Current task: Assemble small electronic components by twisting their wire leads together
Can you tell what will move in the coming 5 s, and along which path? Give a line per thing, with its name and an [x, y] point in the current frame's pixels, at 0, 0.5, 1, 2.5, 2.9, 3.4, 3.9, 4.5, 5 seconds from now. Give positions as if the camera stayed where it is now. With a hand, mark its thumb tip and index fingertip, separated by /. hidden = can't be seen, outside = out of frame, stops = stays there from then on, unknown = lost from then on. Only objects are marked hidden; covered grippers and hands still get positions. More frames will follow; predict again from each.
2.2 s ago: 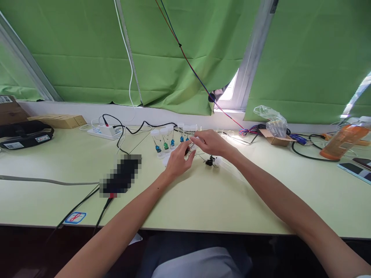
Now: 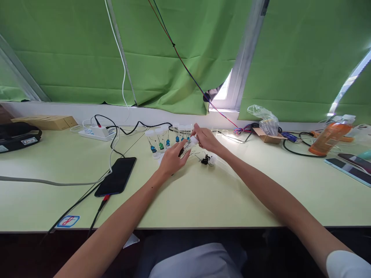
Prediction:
clear white-capped vial with black component: [187, 147] [187, 149] [189, 148] [181, 143] [183, 144] [186, 142] [200, 137] stops
left hand: [189, 151]/[189, 141] [190, 153]/[190, 144] [192, 153]/[192, 141] [187, 145]/[183, 138] [189, 148]/[186, 140] [192, 148]/[183, 137] [186, 147]/[185, 144] stops
right hand: [194, 123]/[194, 140] [188, 139]/[195, 145] [193, 137]/[197, 144] [196, 122]/[191, 140] [190, 126]/[192, 137] [185, 137]/[185, 132] [198, 131]/[197, 125] [200, 136]/[196, 127] [201, 134]/[197, 126]

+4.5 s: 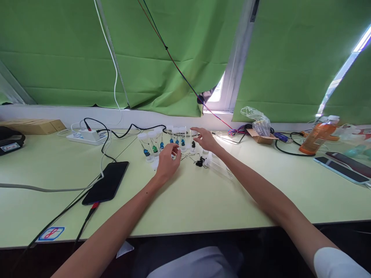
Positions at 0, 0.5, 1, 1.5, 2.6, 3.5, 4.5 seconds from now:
right hand: [195, 138]/[190, 129] [196, 136]/[192, 128] [195, 136]/[190, 129] [194, 138]/[192, 125] [186, 136]/[187, 128] [180, 132]/[193, 134] [180, 144]/[184, 143]

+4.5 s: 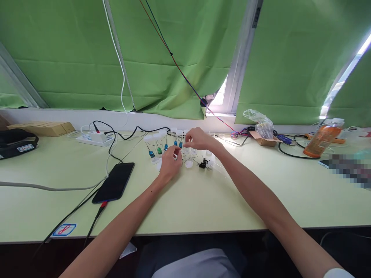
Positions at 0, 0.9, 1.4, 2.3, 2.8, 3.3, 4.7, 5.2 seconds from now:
blue component with wire leads: hidden hidden hidden [170, 177] [170, 177] [169, 176] [175, 169] [184, 167]
right hand: [184, 146]/[187, 145] [200, 140]/[202, 140] unknown

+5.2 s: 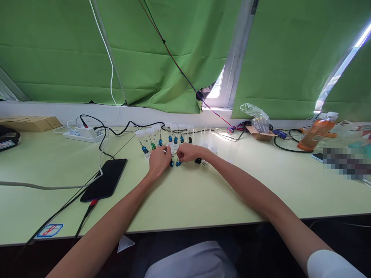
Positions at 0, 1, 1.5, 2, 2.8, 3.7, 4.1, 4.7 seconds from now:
blue component with wire leads: [179, 163] [181, 163] [183, 156] [182, 156] [181, 157] stops
left hand: [171, 147]/[171, 156] [179, 151]/[179, 158] [185, 159]/[182, 158] [183, 158]/[182, 158] [182, 159]/[181, 159] [175, 145]/[177, 147] [168, 145]/[168, 151] [159, 160]/[158, 159]
right hand: [183, 161]/[184, 162] [186, 163]/[188, 164] [188, 157]/[189, 159] [188, 154]/[189, 155] [190, 154]/[185, 152] [188, 152]/[183, 153] stops

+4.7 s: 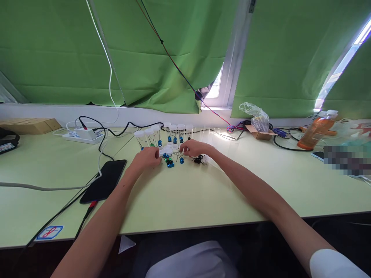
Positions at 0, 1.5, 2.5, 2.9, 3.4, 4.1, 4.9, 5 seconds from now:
blue component with wire leads: [181, 160] [181, 160] [182, 161] [186, 151] stops
left hand: [158, 161]/[157, 160] [153, 171]/[155, 169] unknown
right hand: [185, 154]/[181, 154] [184, 155]/[182, 155] [181, 163]/[176, 160] [183, 157]/[182, 151] [184, 154]/[186, 150] [183, 150]/[185, 148] [182, 152]/[186, 151] [182, 153]/[186, 152]

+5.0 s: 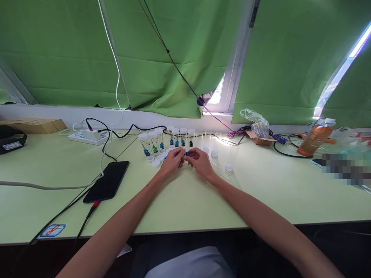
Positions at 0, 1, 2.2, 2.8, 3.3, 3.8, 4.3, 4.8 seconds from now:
blue component with wire leads: [187, 154] [187, 157] [185, 161] [184, 162] stops
left hand: [187, 150]/[183, 158] [186, 155]/[181, 162] [187, 154]/[181, 162] [178, 159]/[178, 163] [180, 159]/[181, 162] [180, 159]/[181, 163] [183, 160]/[188, 160] [184, 161]/[182, 163]
right hand: [184, 156]/[188, 155] [183, 161]/[186, 160] [182, 164]/[183, 164] [182, 165]/[185, 165] [182, 166]/[184, 166] [181, 168]/[184, 168] stops

